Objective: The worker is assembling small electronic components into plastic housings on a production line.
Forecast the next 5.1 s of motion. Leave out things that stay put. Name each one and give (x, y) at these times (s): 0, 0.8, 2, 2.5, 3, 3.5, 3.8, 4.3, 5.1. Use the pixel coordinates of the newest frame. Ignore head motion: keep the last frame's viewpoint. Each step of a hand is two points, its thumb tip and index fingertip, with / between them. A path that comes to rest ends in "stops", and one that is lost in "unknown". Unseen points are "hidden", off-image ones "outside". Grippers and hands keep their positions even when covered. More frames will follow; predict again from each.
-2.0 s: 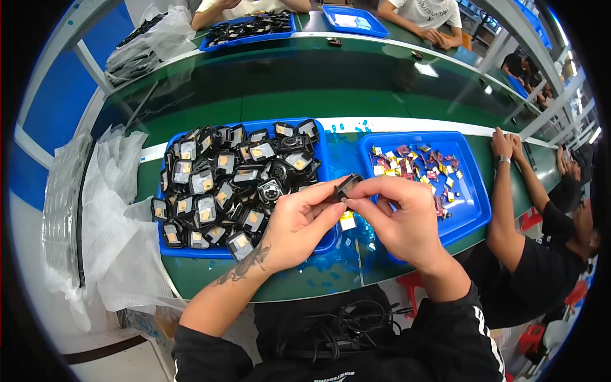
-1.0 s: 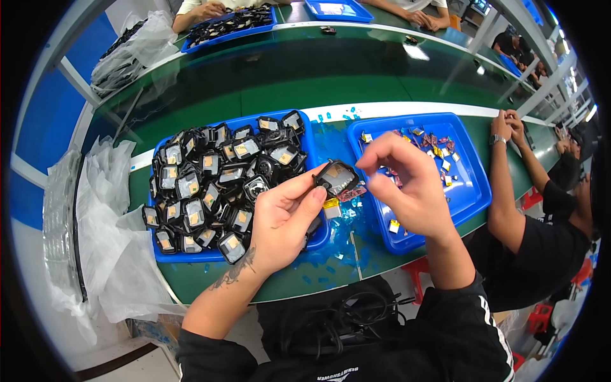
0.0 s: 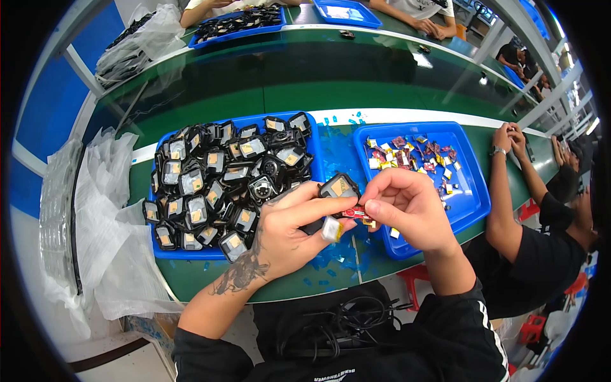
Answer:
black plastic housing: (339, 189) (338, 201) (317, 154) (339, 93) (369, 90) stops
red circuit board with battery: (349, 216) (346, 209) (316, 170) (332, 98) (364, 93) stops
red circuit board with battery: hidden hidden hidden hidden hidden (398, 143) (405, 136) (354, 207) (354, 206)
left hand: (343, 221)/(351, 198) (344, 216)/(346, 215) (320, 190)/(288, 135) (274, 202)/(276, 168) (332, 208)/(307, 162) (320, 193)/(320, 178) (320, 196)/(325, 171) (350, 229)/(344, 220) (348, 222)/(343, 218)
right hand: (368, 203)/(364, 202) (366, 207)/(368, 203) (330, 163)/(324, 133) (343, 97)/(355, 85) (334, 180)/(326, 166) (401, 143)/(410, 140) (413, 136)/(422, 133) (355, 210)/(359, 203) (356, 204)/(360, 198)

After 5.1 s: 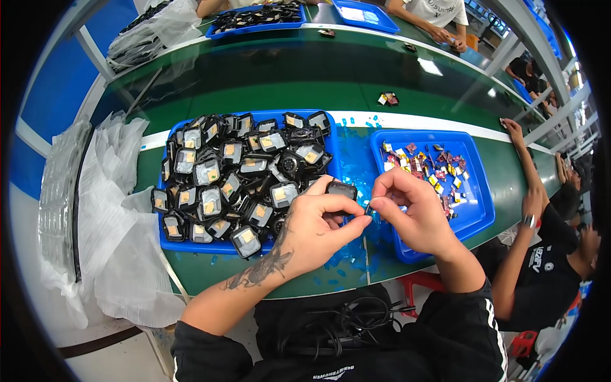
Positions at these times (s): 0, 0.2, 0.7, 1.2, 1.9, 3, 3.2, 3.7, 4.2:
black plastic housing: (341, 191) (341, 191) (340, 192) (338, 189) (356, 182) (354, 184) (348, 180) stops
red circuit board with battery: (370, 207) (369, 207) (366, 207) (367, 208) (359, 217) (354, 219) (356, 212) (346, 220) (352, 221)
left hand: (363, 223)/(359, 218) (364, 222)/(360, 219) (365, 220)/(358, 219) (365, 215)/(362, 213) (348, 198)/(350, 164) (351, 197)/(353, 176) (350, 198)/(349, 166) (342, 200)/(350, 171) (342, 196)/(353, 171)
right hand: (372, 206)/(377, 200) (368, 207)/(373, 200) (371, 203)/(378, 198) (377, 201)/(365, 184) (375, 201)/(376, 187) (364, 198)/(366, 189) (362, 195)/(363, 186) stops

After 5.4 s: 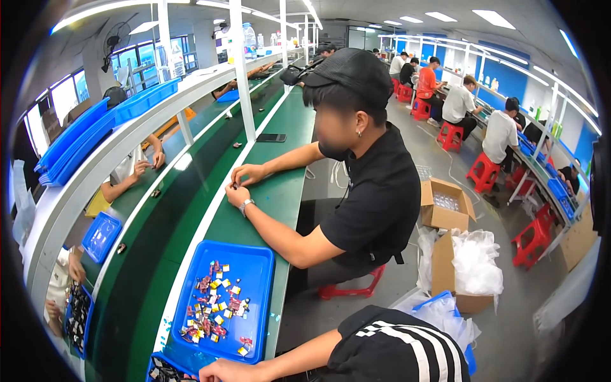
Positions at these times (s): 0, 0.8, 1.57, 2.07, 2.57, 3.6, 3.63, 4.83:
red circuit board with battery: hidden (212, 379) (199, 375) (191, 373) (199, 370) (194, 367) stops
left hand: outside outside/(195, 372) (216, 378)/(211, 371) (193, 380)/(196, 376) (202, 379)/(205, 373) (203, 381)/(183, 369) (203, 380)/(183, 368) (195, 381)/(182, 371)
right hand: outside (208, 372)/(205, 370) (218, 371)/(217, 370) (194, 371)/(195, 370) (201, 369)/(204, 369) (202, 371)/(188, 357) (202, 372)/(188, 357) (196, 376)/(174, 362)

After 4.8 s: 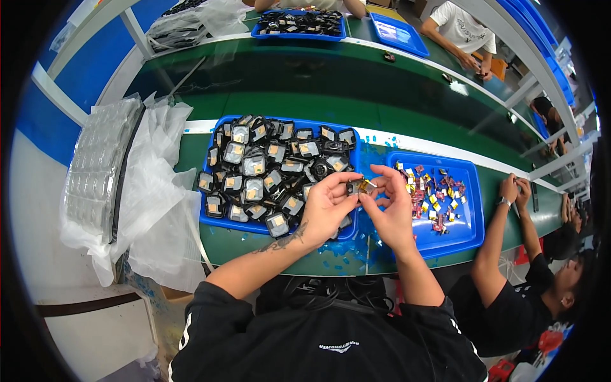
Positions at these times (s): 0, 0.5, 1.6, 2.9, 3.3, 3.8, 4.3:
black plastic housing: (355, 186) (387, 107) (420, 121) (420, 121) (420, 121) (420, 121) hidden
red circuit board with battery: (368, 187) (381, 114) (422, 120) (422, 120) (422, 120) (422, 120) hidden
black plastic housing: hidden hidden (337, 173) (353, 205) (353, 204) (343, 203) (350, 185)
red circuit board with battery: hidden hidden hidden (389, 231) (379, 226) (377, 220) (439, 10)
left hand: (356, 196)/(359, 176) (358, 198)/(360, 178) (336, 171)/(343, 174) (367, 236)/(378, 216) (373, 232)/(379, 215) (366, 225)/(370, 209) (350, 188)/(357, 166)
right hand: (362, 196)/(372, 168) (383, 119)/(392, 103) (416, 167)/(416, 160) (400, 225)/(392, 220) (390, 233)/(399, 213) (381, 228)/(386, 224) (455, 39)/(471, 28)

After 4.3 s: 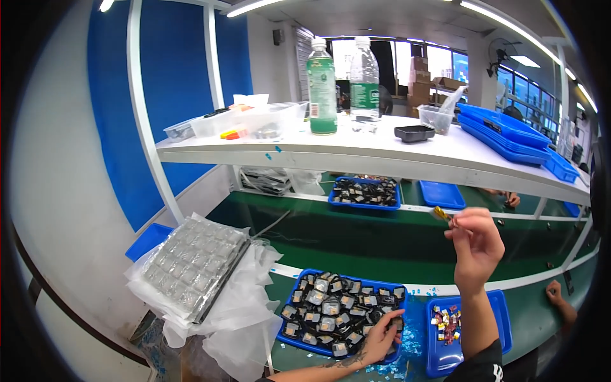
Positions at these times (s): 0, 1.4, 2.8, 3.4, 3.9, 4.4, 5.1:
red circuit board with battery: (445, 217) hidden (282, 207) (260, 223) (282, 304) (297, 318) (296, 328)
clear plastic container of small parts: (270, 122) (278, 121) (293, 250) (268, 233) (277, 263) (286, 271) (287, 289)
left hand: (396, 326)/(402, 311) (392, 328)/(396, 324) (266, 229)/(268, 224) (242, 219)/(247, 218) (271, 255)/(266, 251) (291, 295)/(291, 288) (291, 327)/(293, 324)
right hand: (453, 230)/(460, 223) (279, 129)/(281, 103) (322, 288)/(317, 280) (303, 273)/(297, 267) (316, 297)/(310, 297) (327, 314)/(326, 314) (332, 323)/(330, 325)

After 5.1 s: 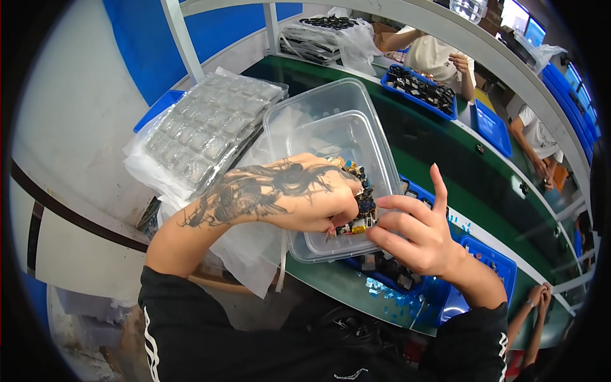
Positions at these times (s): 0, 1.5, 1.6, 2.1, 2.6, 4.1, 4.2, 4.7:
black plastic housing: hidden (356, 192) (351, 193) (363, 205) (388, 207) (448, 259) (447, 260) (425, 255)
red circuit board with battery: (334, 230) (475, 82) (541, 21) (547, 51) hidden hidden hidden hidden
clear plastic container of small parts: (331, 170) outside stops
left hand: (328, 228)/(332, 223) (358, 169)/(366, 158) (352, 172)/(364, 170) (357, 184)/(370, 196) (389, 209)/(393, 193) (459, 267)/(464, 262) (458, 268)/(463, 262) (442, 267)/(447, 256)
right hand: (382, 233)/(381, 235) (490, 97)/(491, 91) (548, 40)/(547, 41) (557, 59)/(553, 54) (510, 256)/(511, 251) (462, 272)/(457, 268) (461, 273)/(455, 270) (466, 264)/(464, 257)

